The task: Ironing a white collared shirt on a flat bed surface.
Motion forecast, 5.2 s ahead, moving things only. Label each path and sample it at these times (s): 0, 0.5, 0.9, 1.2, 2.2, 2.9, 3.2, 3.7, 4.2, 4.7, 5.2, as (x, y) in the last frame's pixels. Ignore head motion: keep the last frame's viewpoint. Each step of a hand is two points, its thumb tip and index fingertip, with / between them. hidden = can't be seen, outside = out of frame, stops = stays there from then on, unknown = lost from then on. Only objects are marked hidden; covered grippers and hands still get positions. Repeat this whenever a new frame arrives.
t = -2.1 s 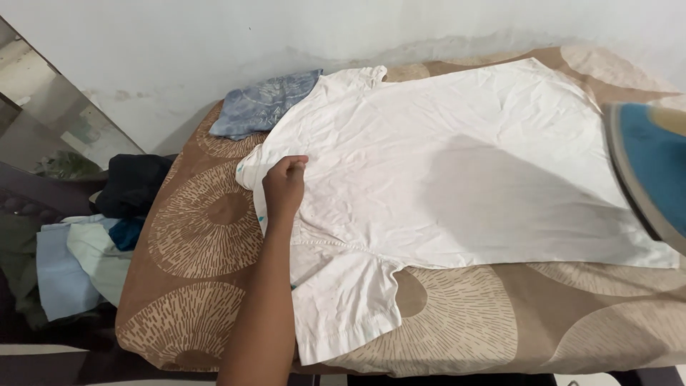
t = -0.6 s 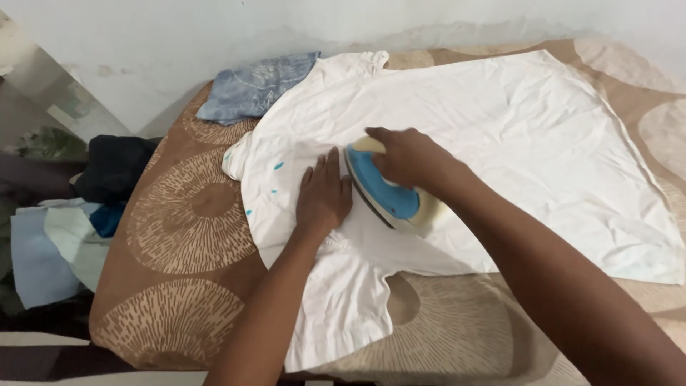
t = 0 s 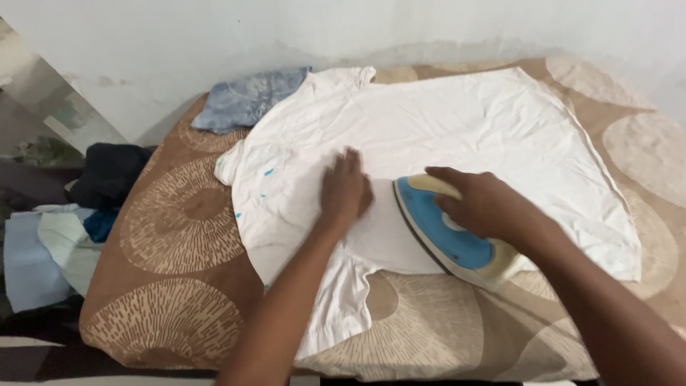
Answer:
blue and cream clothes iron: (456, 231) (485, 230) (481, 212) (475, 196) (553, 219) (569, 193) (629, 243) (602, 191) (653, 246) (633, 195) (421, 205)
left hand: (364, 178)/(353, 153) (390, 188)/(377, 161) (421, 210)/(408, 172) (422, 212)/(407, 174) (476, 211)/(458, 168) (479, 228)/(477, 188) (479, 231)/(473, 185) (477, 227)/(465, 179) (473, 217)/(457, 178) (466, 205)/(452, 173) (377, 132)/(379, 124)
right hand: (436, 202)/(431, 170) (460, 203)/(456, 173) (473, 183)/(471, 153) (464, 169)/(459, 141) (539, 186)/(538, 154) (566, 159)/(580, 135) (616, 209)/(629, 179) (601, 159)/(615, 139) (649, 209)/(665, 184) (633, 160)/(652, 136) (414, 174)/(416, 143)

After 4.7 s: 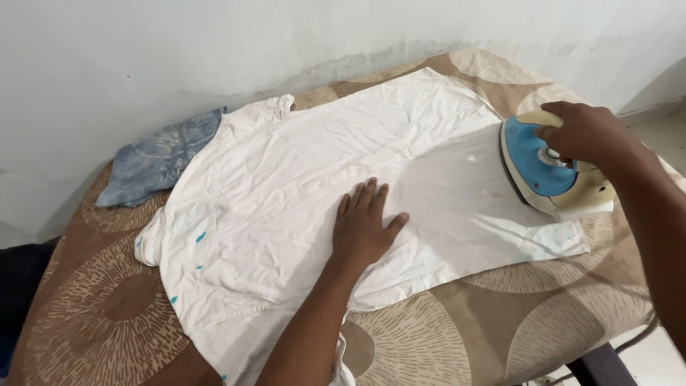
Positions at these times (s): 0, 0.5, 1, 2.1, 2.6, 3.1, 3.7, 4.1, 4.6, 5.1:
blue and cream clothes iron: (549, 166) (357, 237) (479, 197) (383, 211) (303, 246) (559, 178) (418, 158) (262, 223) (430, 141) (468, 125)
left hand: (405, 217)/(383, 185) (291, 166)/(294, 154) (321, 197)/(313, 176) (245, 201)/(249, 193) (207, 196)/(223, 195) (236, 208)/(235, 201) (247, 213)/(236, 194) (222, 204)/(224, 190) (232, 216)/(225, 198) (287, 179)/(275, 160)
right hand: (540, 135)/(549, 108) (340, 207)/(334, 170) (464, 176)/(460, 134) (366, 185)/(379, 161) (279, 218)/(279, 190) (549, 140)/(555, 121) (409, 141)/(408, 105) (239, 186)/(239, 165) (424, 107)/(422, 93) (453, 102)/(461, 77)

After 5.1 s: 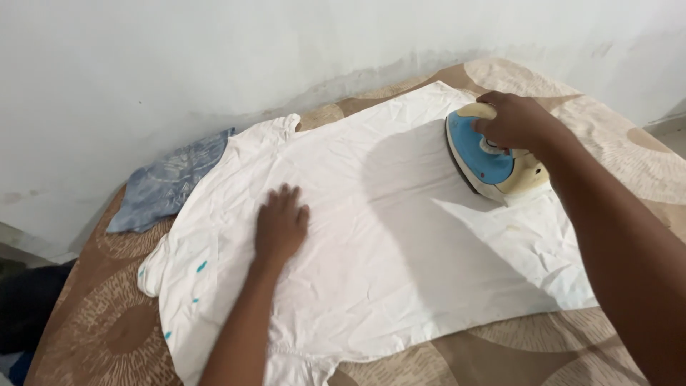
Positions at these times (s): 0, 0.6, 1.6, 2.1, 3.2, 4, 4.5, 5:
blue and cream clothes iron: (491, 153) (313, 229) (527, 166) (326, 228) (470, 181) (297, 264) (544, 157) (506, 158)
left hand: (301, 209)/(289, 190) (229, 187)/(237, 175) (246, 225)/(238, 209) (222, 216)/(224, 206) (228, 229)/(225, 215) (257, 235)/(248, 213) (256, 236)/(243, 216) (255, 229)/(242, 211)
right hand: (474, 130)/(482, 102) (282, 202)/(290, 176) (507, 132)/(514, 113) (304, 204)/(308, 178) (453, 150)/(456, 124) (264, 217)/(272, 210) (530, 129)/(538, 101) (486, 121)/(486, 102)

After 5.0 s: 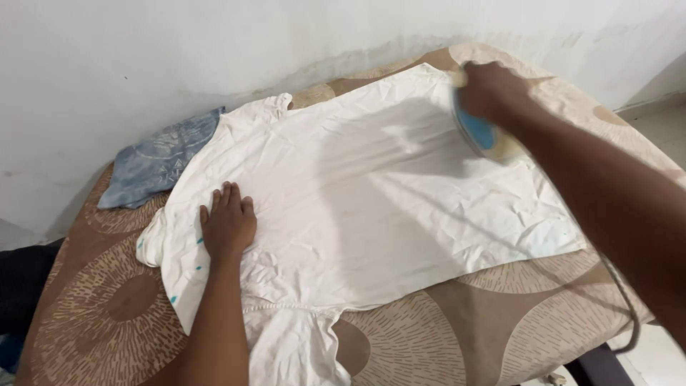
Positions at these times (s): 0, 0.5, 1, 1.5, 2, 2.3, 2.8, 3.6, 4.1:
blue and cream clothes iron: (485, 123) (271, 222) (495, 142) (571, 116) (278, 202) (295, 197) (555, 127) (254, 192) (420, 114)
left hand: (247, 199)/(232, 183) (238, 206)/(224, 189) (235, 208)/(224, 189) (236, 201)/(223, 186) (248, 204)/(240, 183) (248, 207)/(239, 187) (248, 208)/(237, 187) (228, 211)/(211, 198) (219, 213)/(201, 200)
right hand: (466, 87)/(466, 70) (248, 183)/(254, 172) (483, 128)/(475, 100) (555, 82)/(565, 69) (256, 166)/(263, 153) (279, 158)/(282, 151) (543, 90)/(554, 71) (231, 161)/(227, 142) (411, 86)/(405, 68)

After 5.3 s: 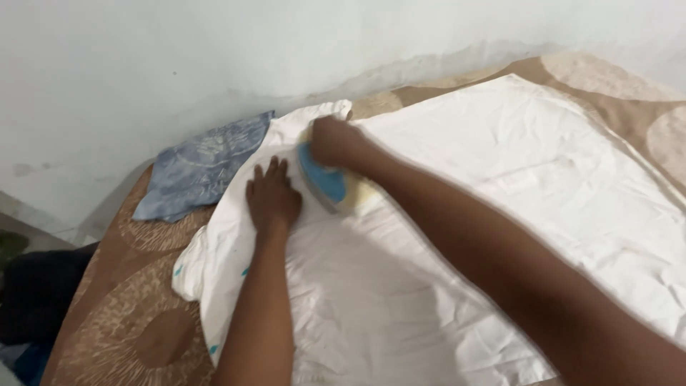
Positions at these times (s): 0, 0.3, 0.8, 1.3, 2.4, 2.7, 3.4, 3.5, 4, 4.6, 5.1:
blue and cream clothes iron: (330, 176) (376, 151) (551, 100) (505, 99) (425, 121) (452, 116) (487, 118) (500, 125) (505, 108) (548, 118) (534, 99)
left hand: (289, 181)/(285, 160) (287, 183)/(285, 162) (293, 187)/(289, 166) (330, 171)/(324, 152) (343, 179)/(347, 178) (333, 177)/(333, 171) (327, 180)/(320, 164) (329, 180)/(322, 164) (331, 180)/(323, 163) (337, 181)/(325, 162) (338, 182)/(324, 164)
right hand: (324, 152)/(332, 144) (367, 119)/(369, 114) (540, 74)/(558, 63) (488, 80)/(507, 82) (408, 95)/(426, 99) (433, 94)/(456, 97) (480, 94)/(495, 88) (492, 106)/(507, 102) (503, 87)/(512, 79) (552, 99)/(564, 83) (530, 86)/(546, 69)

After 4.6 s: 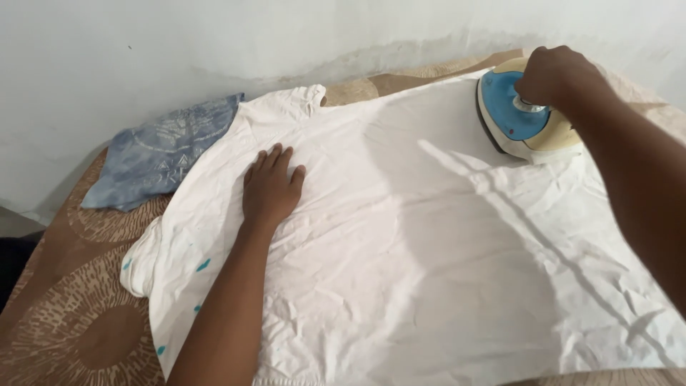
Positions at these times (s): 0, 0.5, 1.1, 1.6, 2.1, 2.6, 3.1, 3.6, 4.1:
blue and cream clothes iron: (522, 114) (509, 93) (338, 136) (315, 134) (337, 176) (261, 154) (275, 159) (364, 228) (233, 192)
left hand: (300, 169)/(288, 148) (300, 170)/(287, 151) (289, 161)/(269, 144) (281, 166)/(257, 146) (248, 174)/(229, 146) (217, 194)/(196, 172) (209, 193)/(183, 168) (188, 205)/(178, 184) (177, 219)/(164, 199)
right hand: (526, 93)/(541, 78) (506, 78)/(523, 61) (323, 126)/(336, 103) (281, 107)/(313, 104) (302, 157)/(335, 139) (221, 129)/(262, 124) (236, 138)/(280, 137) (320, 205)/(355, 180) (188, 173)/(231, 161)

